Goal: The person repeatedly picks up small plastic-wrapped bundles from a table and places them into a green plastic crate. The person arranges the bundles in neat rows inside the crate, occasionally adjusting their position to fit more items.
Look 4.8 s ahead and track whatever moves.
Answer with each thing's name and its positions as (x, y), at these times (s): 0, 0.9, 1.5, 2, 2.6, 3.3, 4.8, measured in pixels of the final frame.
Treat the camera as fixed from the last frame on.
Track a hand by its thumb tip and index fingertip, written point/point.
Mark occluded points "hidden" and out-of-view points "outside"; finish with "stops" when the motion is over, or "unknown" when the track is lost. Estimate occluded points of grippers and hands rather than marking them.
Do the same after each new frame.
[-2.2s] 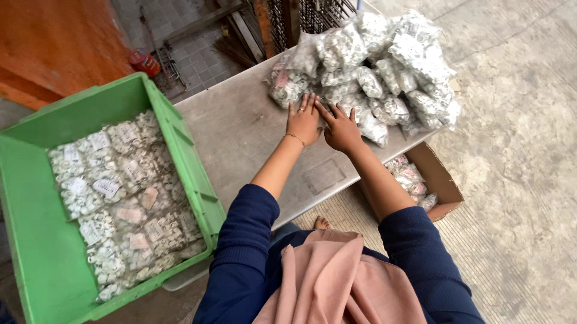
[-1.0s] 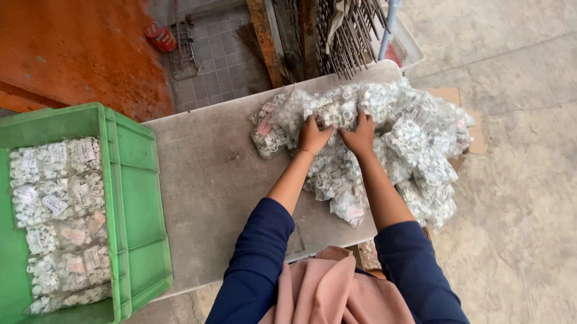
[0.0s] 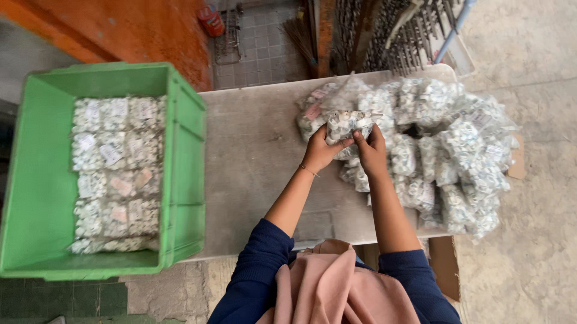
clear bag of white plastic clips: (350, 125) (101, 155) (103, 142) (141, 140) (150, 137) (149, 138) hidden
left hand: (361, 137)/(349, 124) (111, 161)/(106, 150) (98, 157)/(89, 132) (132, 156)/(131, 128) (145, 157)/(146, 129) (145, 156)/(139, 125) (372, 110)/(366, 105)
right hand: (352, 126)/(357, 115) (127, 156)/(140, 122) (111, 157)/(123, 128) (141, 158)/(158, 129) (152, 153)/(154, 128) (134, 146)/(141, 134) (368, 116)/(386, 108)

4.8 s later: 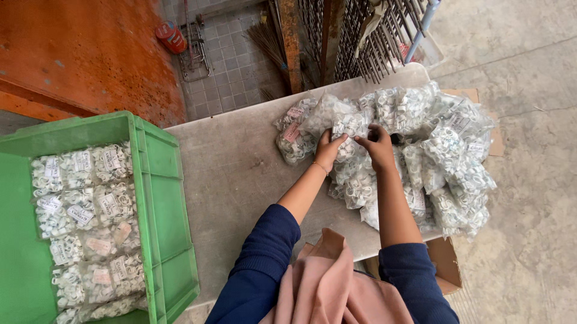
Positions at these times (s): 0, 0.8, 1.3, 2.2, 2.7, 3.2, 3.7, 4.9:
clear bag of white plastic clips: (350, 128) (244, 154) (101, 208) (54, 261) (55, 261) (59, 258) stops
left hand: (352, 132)/(345, 125) (241, 171)/(229, 169) (59, 225)/(78, 219) (37, 273)/(5, 259) (69, 276)/(50, 247) (69, 273)/(44, 247) (68, 280)/(37, 248) (278, 180)/(271, 141)
right hand: (349, 137)/(365, 124) (242, 157)/(247, 143) (79, 205)/(95, 196) (20, 271)/(45, 252) (31, 282)/(2, 267) (37, 282)/(27, 256) (41, 281)/(29, 255) (266, 176)/(270, 141)

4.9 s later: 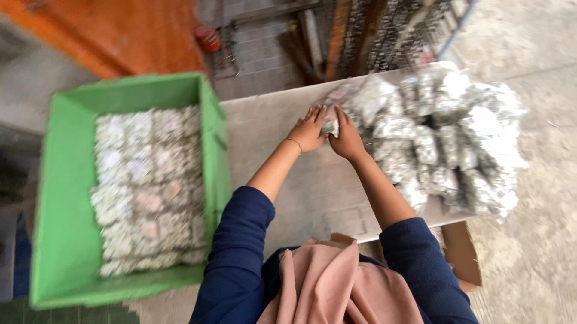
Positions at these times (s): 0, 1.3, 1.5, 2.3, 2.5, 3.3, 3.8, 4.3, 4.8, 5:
cloudy bag of white plastic clips: (371, 97) (357, 102) (334, 110) (167, 155) (127, 167) (105, 195) (124, 196) (126, 207) (130, 206) (133, 205)
left hand: (334, 139)/(332, 102) (354, 82)/(356, 83) (328, 93)/(330, 93) (146, 169)/(130, 138) (100, 186)/(86, 164) (81, 204)/(94, 197) (115, 211)/(105, 201) (132, 222)/(116, 193) (138, 220)/(124, 192) (142, 219)/(127, 192)
right hand: (325, 134)/(333, 101) (359, 100)/(377, 85) (326, 108)/(350, 93) (147, 147)/(159, 136) (105, 181)/(121, 157) (82, 208)/(99, 191) (108, 210)/(138, 194) (117, 222)/(115, 199) (119, 218)/(122, 194) (128, 217)/(129, 194)

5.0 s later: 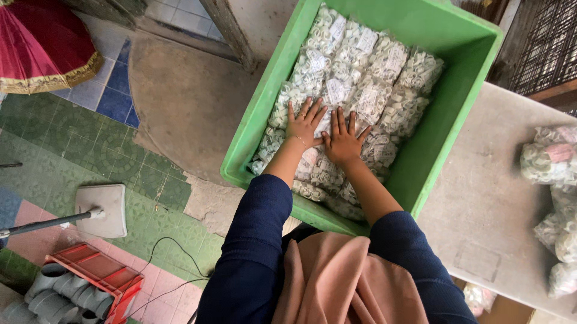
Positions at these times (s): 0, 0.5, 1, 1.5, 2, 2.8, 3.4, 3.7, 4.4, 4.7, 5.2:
labelled clear bag of white plastic clips: outside outside outside outside outside outside outside outside outside (558, 223) (517, 220)
left hand: (326, 140)/(330, 106) (327, 149)/(329, 106) (397, 156)/(411, 128) (559, 250)/outside outside outside outside outside outside outside outside
right hand: (321, 133)/(332, 110) (333, 144)/(335, 113) (407, 161)/(417, 124) outside outside outside outside outside outside outside outside

